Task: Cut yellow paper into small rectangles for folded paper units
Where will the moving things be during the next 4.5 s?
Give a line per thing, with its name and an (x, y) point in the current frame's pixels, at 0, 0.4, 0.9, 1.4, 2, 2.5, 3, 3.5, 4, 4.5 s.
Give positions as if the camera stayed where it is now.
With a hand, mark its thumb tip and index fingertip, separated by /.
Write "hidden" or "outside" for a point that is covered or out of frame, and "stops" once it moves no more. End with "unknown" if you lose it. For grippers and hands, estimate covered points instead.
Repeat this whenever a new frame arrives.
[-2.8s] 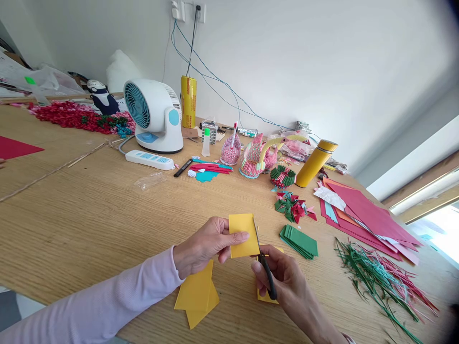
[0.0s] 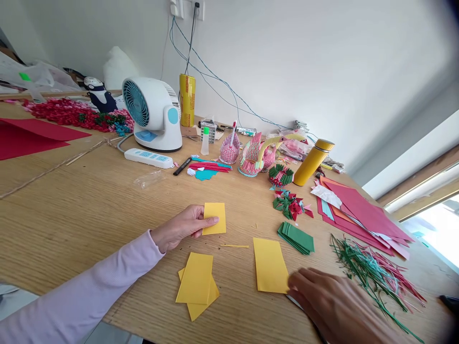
small yellow paper rectangles: (214, 218) (217, 218) (214, 214) (200, 208) (204, 213) (210, 214) (219, 221) (227, 270) stops
yellow paper rectangle: (195, 278) (195, 278) (195, 278) (195, 278) (218, 292) (235, 266) (247, 245) (253, 244) (247, 244) (247, 246)
folded yellow paper strips: (205, 300) (205, 300) (205, 300) (205, 300) (210, 304) (232, 261) (237, 236) (245, 231) (241, 230) (236, 216)
left hand: (227, 219)/(214, 224) (224, 220)/(216, 226) (223, 215)/(219, 218) (217, 209)/(215, 211) (218, 213)/(216, 217) (222, 215)/(218, 218) (229, 222)/(227, 224) (230, 237)/(229, 233) (238, 232)/(242, 228) (231, 216)/(237, 228)
right hand: (307, 296)/(294, 302) (259, 246)/(250, 251) (276, 273)/(268, 271) (207, 281)/(182, 277) (222, 300)/(211, 278) (241, 269)/(240, 262) (245, 243)/(243, 235) (256, 235)/(246, 232) (254, 237)/(245, 233) (254, 239)/(246, 229)

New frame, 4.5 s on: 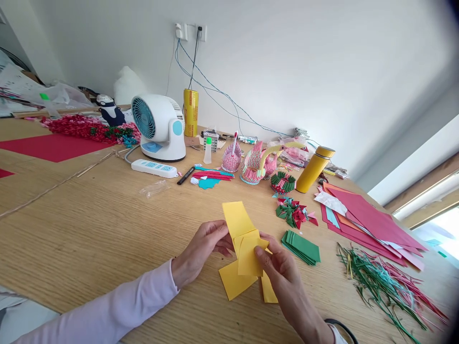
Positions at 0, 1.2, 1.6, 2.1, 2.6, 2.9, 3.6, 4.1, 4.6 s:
yellow paper rectangle: (250, 256) (252, 293) stops
folded yellow paper strips: (239, 226) (237, 220) (227, 219) (239, 234) (238, 234) (240, 237) (241, 241) (245, 246) (246, 250)
left hand: (235, 225)/(240, 237) (238, 226)/(240, 237) (224, 213)/(221, 207) (239, 230)/(238, 240) (236, 225)/(238, 233) (240, 228)/(242, 236) (241, 229)/(240, 245) (244, 234)/(243, 247) (245, 238)/(243, 251)
right hand: (257, 249)/(250, 239) (250, 247)/(250, 252) (260, 235)/(256, 240) (256, 237)/(252, 250) (256, 242)/(247, 239) (255, 243)/(247, 246) (253, 245)/(248, 258) (259, 243)/(258, 254) (260, 245)/(258, 255)

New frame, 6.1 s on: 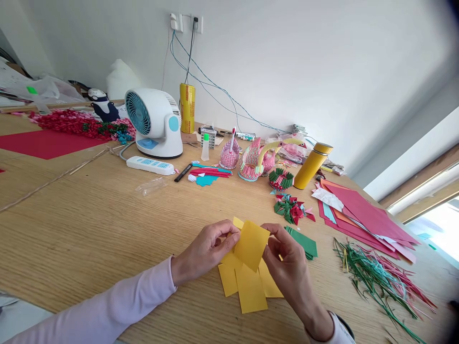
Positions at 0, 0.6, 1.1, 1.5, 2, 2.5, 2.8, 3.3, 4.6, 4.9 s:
black-handled scissors: (344, 326) (344, 326) (344, 326) (344, 326) (344, 326) (344, 326) (344, 326) (344, 326) hidden (334, 308)
folded yellow paper strips: (249, 245) (250, 238) (243, 230) (247, 231) (247, 226) (239, 229) (233, 236) (231, 235) (248, 226) (258, 228)
left hand: (242, 236)/(240, 246) (248, 245)/(244, 244) (245, 239)/(236, 234) (242, 218)/(242, 225) (246, 220)/(243, 226) (233, 222)/(232, 204) (229, 235)/(232, 227) (229, 230)/(230, 223) (246, 223)/(245, 224) (256, 230)/(256, 233)
right hand: (259, 244)/(258, 238) (268, 243)/(255, 243) (256, 243)/(253, 258) (253, 240)/(255, 250) (254, 224)/(258, 234) (248, 229)/(241, 230) (241, 243)/(239, 234) (241, 235)/(242, 238) unknown

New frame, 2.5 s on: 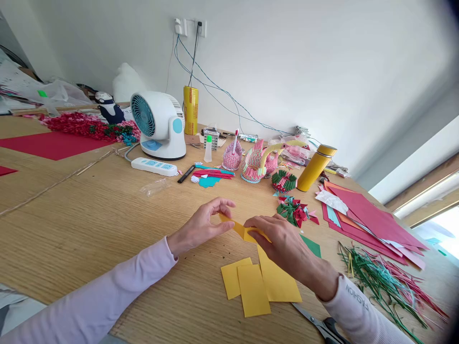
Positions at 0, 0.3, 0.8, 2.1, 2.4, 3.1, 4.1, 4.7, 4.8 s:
black-handled scissors: (321, 326) (321, 326) (321, 326) hidden (338, 313) (312, 296) stops
folded yellow paper strips: (242, 231) (236, 238) (234, 236) (251, 228) (261, 230) (265, 241) (265, 249) stops
left hand: (236, 224)/(235, 206) (231, 237)/(235, 228) (232, 231)/(233, 225) (249, 225)/(249, 226) (259, 233)/(260, 235) (266, 240)/(263, 223) (266, 246)/(266, 235) (268, 249)/(261, 247) (268, 249)/(260, 244)
right hand: (252, 231)/(244, 232) (244, 245)/(242, 236) (244, 237)/(244, 240) unknown

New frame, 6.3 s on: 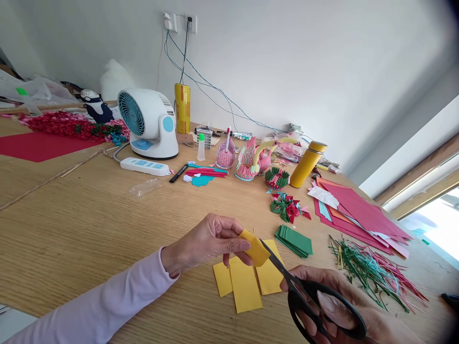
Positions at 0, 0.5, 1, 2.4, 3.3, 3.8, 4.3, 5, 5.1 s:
black-handled scissors: (301, 292) (291, 293) hidden (282, 291) (281, 294) (311, 281) (313, 317) stops
folded yellow paper strips: (255, 247) (254, 258) (254, 262) (253, 265) (254, 265) (254, 255) (243, 237) (238, 243) (238, 243)
left hand: (253, 247)/(251, 249) (250, 255)/(253, 256) (251, 259)/(252, 261) (252, 262)/(255, 267) (252, 262)/(254, 267) (248, 251)/(248, 254) (246, 228)/(241, 233) (232, 240)/(233, 238) (232, 243)/(234, 240)
right hand: (325, 300)/(285, 290) (315, 306)/(280, 292) unknown

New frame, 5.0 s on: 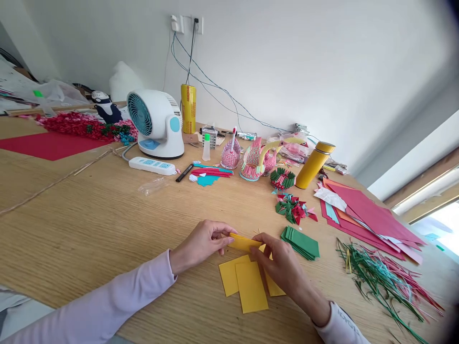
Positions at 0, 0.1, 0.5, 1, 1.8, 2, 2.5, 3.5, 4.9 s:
small yellow paper rectangles: (229, 277) (229, 277) (229, 277) (229, 277) (229, 277) (231, 278) (237, 243) (256, 236) (245, 246)
yellow paper rectangle: (252, 287) (252, 287) (252, 287) (252, 287) (252, 287) (250, 290) (251, 260) (261, 236) (247, 246)
folded yellow paper strips: (244, 243) (243, 243) (243, 243) (240, 244) (233, 224) (232, 224) (232, 234) (239, 226) (242, 245)
left hand: (238, 240)/(239, 237) (238, 243)/(239, 240) (238, 239)/(238, 244) (236, 245)/(238, 242) (230, 225)/(227, 231) (229, 225)/(226, 230) (236, 233)/(232, 247) (239, 227)/(234, 239) (237, 247)/(239, 242)
right hand: (254, 248)/(249, 248) (255, 247)/(249, 248) (253, 244)/(251, 247) (251, 247)/(249, 245) (252, 298)/(233, 266) (250, 295)/(242, 269) (252, 247)/(247, 245) (264, 231)/(265, 235) (250, 253)/(246, 247)

